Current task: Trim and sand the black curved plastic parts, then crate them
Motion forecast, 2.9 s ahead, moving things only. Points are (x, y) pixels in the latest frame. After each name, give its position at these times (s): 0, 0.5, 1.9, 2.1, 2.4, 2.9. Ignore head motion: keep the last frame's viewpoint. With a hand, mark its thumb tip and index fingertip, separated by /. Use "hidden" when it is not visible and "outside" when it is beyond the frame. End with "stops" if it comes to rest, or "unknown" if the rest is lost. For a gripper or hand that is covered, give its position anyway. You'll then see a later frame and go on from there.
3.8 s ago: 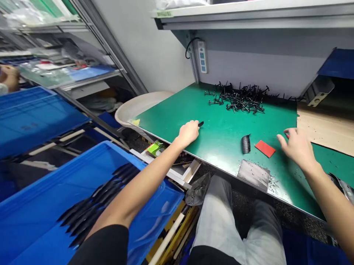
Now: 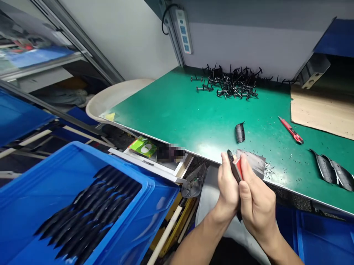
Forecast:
red sanding pad: (239, 168) (240, 175) (289, 187) (265, 190) (243, 179) (245, 178)
black curved plastic part: (234, 169) (237, 172) (229, 176) (234, 179) (239, 178) (237, 171)
left hand: (220, 148)/(228, 170) (232, 152)/(237, 172) (222, 155)/(228, 169) (225, 154)/(232, 172) (230, 151)/(235, 175) (223, 141)/(231, 160)
right hand: (239, 194)/(242, 170) (244, 197)/(245, 175) (288, 209)/(294, 180) (268, 211)/(275, 183) (249, 206)/(253, 181) (250, 199)/(255, 176)

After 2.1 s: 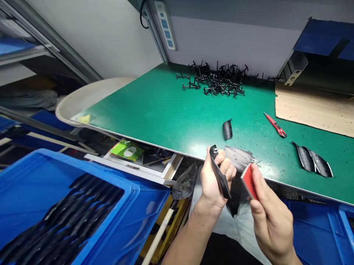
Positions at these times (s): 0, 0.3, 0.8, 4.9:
red sanding pad: (249, 181) (228, 173) (231, 173) (247, 146)
black curved plastic part: (220, 173) (224, 172) (222, 165) hidden
left hand: (210, 149)/(217, 166) (215, 145)/(220, 169) (206, 136)/(216, 154) outside
right hand: (251, 200)/(256, 173) (233, 197)/(234, 173) (234, 191)/(237, 168) (243, 161)/(242, 158)

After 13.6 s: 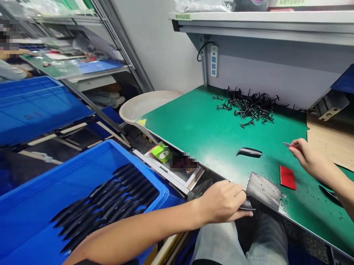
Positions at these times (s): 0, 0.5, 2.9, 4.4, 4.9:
red utility knife: (291, 147) (267, 229) (339, 203) outside outside
black curved plastic part: (245, 205) (248, 230) (212, 139) stops
black curved plastic part: (249, 152) (249, 152) (270, 186) (259, 154) (258, 154)
black curved plastic part: (330, 195) (330, 195) hidden (334, 195) (302, 196)
left hand: (253, 217)/(236, 203) (244, 217)/(234, 225) (273, 196)/(259, 182) (260, 157)/(260, 162) (295, 195)/(296, 195)
right hand: (290, 149)/(291, 150) (261, 257)/(272, 236) (315, 202)/(329, 212) outside unknown

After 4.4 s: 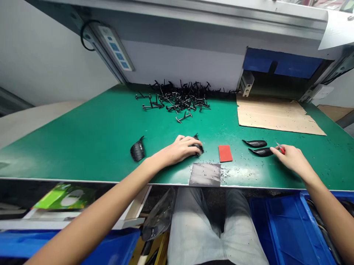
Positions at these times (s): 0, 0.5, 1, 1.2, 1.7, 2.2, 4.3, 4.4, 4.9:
red utility knife: (281, 149) (267, 158) (246, 173) (227, 174) (230, 196) (247, 192) (279, 194) (280, 190) (308, 175)
black curved plastic part: (262, 152) (235, 167) (184, 195) (186, 199) (190, 214) (211, 211) (274, 166) stops
black curved plastic part: (255, 144) (255, 144) (255, 144) (255, 144) (255, 144) (255, 144) (258, 198) (258, 192) (288, 165)
left hand: (196, 149)/(200, 153) (213, 174)/(221, 171) (188, 194)/(194, 203) (186, 197)/(187, 212) (188, 208)/(179, 233) (210, 205)/(199, 226) (258, 193)/(253, 208) (257, 187)/(252, 191) (165, 142)/(161, 137)

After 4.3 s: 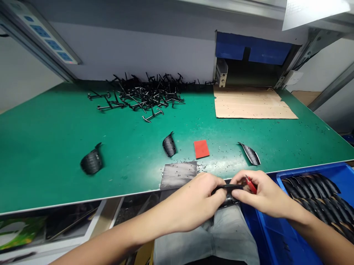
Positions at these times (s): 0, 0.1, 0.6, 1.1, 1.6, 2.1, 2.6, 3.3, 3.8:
red sanding pad: (201, 149) (201, 149) (201, 149) (201, 149) (202, 152) (200, 147) (195, 184) (203, 204) (197, 185)
red utility knife: (251, 185) (253, 180) (282, 160) (248, 144) (218, 129) stops
black curved plastic part: (92, 161) (92, 161) (85, 156) (79, 151) (83, 262) (161, 247) (154, 211) (178, 205) (149, 210)
black curved plastic part: (228, 194) (229, 187) (264, 153) hidden hidden hidden (245, 163) stops
left hand: (226, 190)/(221, 207) (224, 184)/(222, 188) (111, 149)/(111, 143) (91, 153)/(81, 157) outside/(60, 253) (144, 218)/(168, 220) (121, 188)/(154, 195) (190, 198)/(191, 197) (141, 193)/(160, 192)
right hand: (234, 190)/(234, 190) (241, 182)/(239, 182) (272, 158)/(276, 154) unknown

